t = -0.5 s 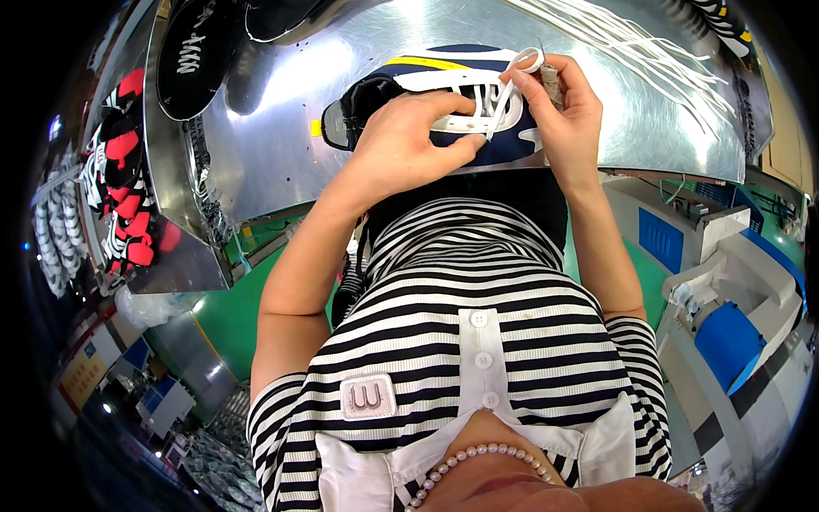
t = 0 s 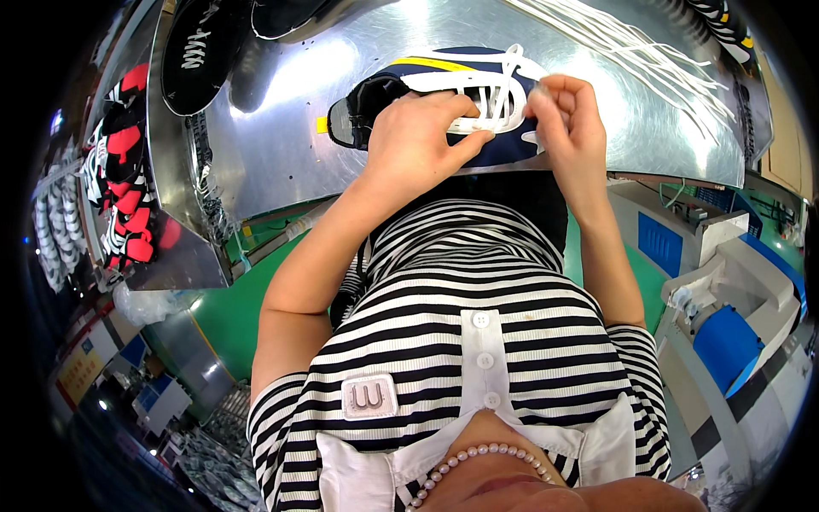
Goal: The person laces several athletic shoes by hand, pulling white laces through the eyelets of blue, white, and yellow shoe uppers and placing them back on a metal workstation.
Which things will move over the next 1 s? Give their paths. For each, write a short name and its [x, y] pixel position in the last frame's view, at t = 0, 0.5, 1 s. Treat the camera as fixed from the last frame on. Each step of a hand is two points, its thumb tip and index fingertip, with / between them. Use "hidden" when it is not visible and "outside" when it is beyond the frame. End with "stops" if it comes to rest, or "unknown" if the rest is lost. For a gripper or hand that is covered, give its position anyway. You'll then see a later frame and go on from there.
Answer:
right hand: [531, 100]/[538, 91] [517, 148]/[525, 147] [520, 150]/[527, 150]

